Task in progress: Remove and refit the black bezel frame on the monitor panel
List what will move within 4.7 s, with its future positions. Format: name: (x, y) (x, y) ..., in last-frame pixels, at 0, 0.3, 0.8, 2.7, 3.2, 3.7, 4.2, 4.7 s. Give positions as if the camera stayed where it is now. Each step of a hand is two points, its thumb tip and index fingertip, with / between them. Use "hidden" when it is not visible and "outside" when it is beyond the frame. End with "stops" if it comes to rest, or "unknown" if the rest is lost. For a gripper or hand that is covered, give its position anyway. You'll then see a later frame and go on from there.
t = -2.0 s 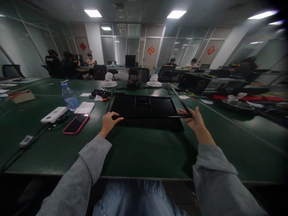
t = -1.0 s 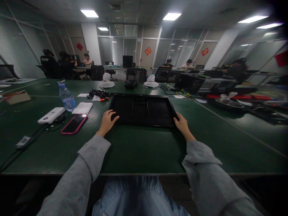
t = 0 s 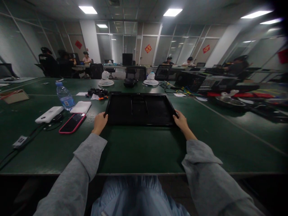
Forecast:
black bezel frame: (141, 109) (141, 108) (141, 109) hidden (211, 97) (166, 90) (143, 103) (139, 112)
black monitor panel: (141, 109) (141, 109) (141, 109) hidden (208, 112) stops
left hand: (107, 115)/(107, 113) (108, 115)/(106, 113) (114, 114)/(108, 108) (104, 112)/(100, 110) (104, 113)/(101, 110) (105, 112)/(100, 109) (107, 111)/(107, 109) (109, 116)/(108, 116)
right hand: (173, 116)/(174, 110) (173, 115)/(173, 110) (173, 112)/(180, 105) unknown

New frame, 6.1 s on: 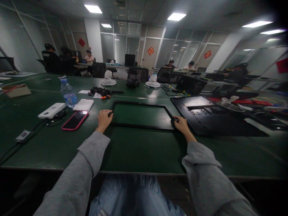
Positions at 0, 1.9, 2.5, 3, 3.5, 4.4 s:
black bezel frame: (142, 115) (148, 88) (146, 101) (144, 108) stops
black monitor panel: (209, 116) (173, 108) (144, 110) stops
left hand: (112, 114)/(113, 111) (118, 112)/(115, 111) (120, 116)/(117, 114) (120, 119)/(117, 117) (120, 121)/(118, 119) (110, 113)/(108, 111)
right hand: (175, 121)/(172, 117) (187, 120)/(200, 115) (190, 107)/(182, 110) (176, 118)/(176, 115) (175, 120)/(174, 116) (175, 118)/(174, 113)

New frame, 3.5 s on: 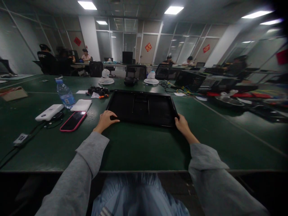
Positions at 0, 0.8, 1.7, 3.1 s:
left hand: (119, 120)/(116, 118) (108, 112)/(107, 111) (107, 113)/(105, 110) (121, 115)/(118, 109)
right hand: (174, 117)/(174, 113) (174, 114)/(174, 110) (173, 115)/(172, 110) (150, 114)/(152, 108)

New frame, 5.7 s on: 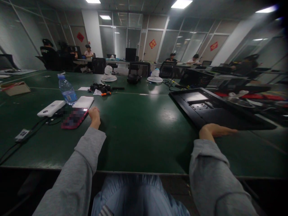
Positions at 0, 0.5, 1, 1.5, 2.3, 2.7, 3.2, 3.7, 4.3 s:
black bezel frame: hidden hidden (174, 86) (146, 98) (140, 107) (140, 109) (140, 109) (140, 111) (142, 110)

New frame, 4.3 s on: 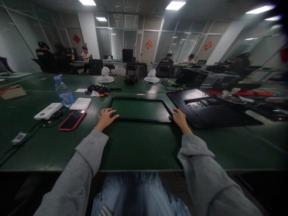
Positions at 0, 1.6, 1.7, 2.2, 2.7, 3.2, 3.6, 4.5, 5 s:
black bezel frame: (140, 110) (143, 92) (142, 91) (141, 92) (141, 92) (141, 93) (142, 93) (140, 100) (140, 100)
black monitor panel: (204, 107) hidden (171, 103) (146, 101) (145, 102) (144, 102) (144, 104) stops

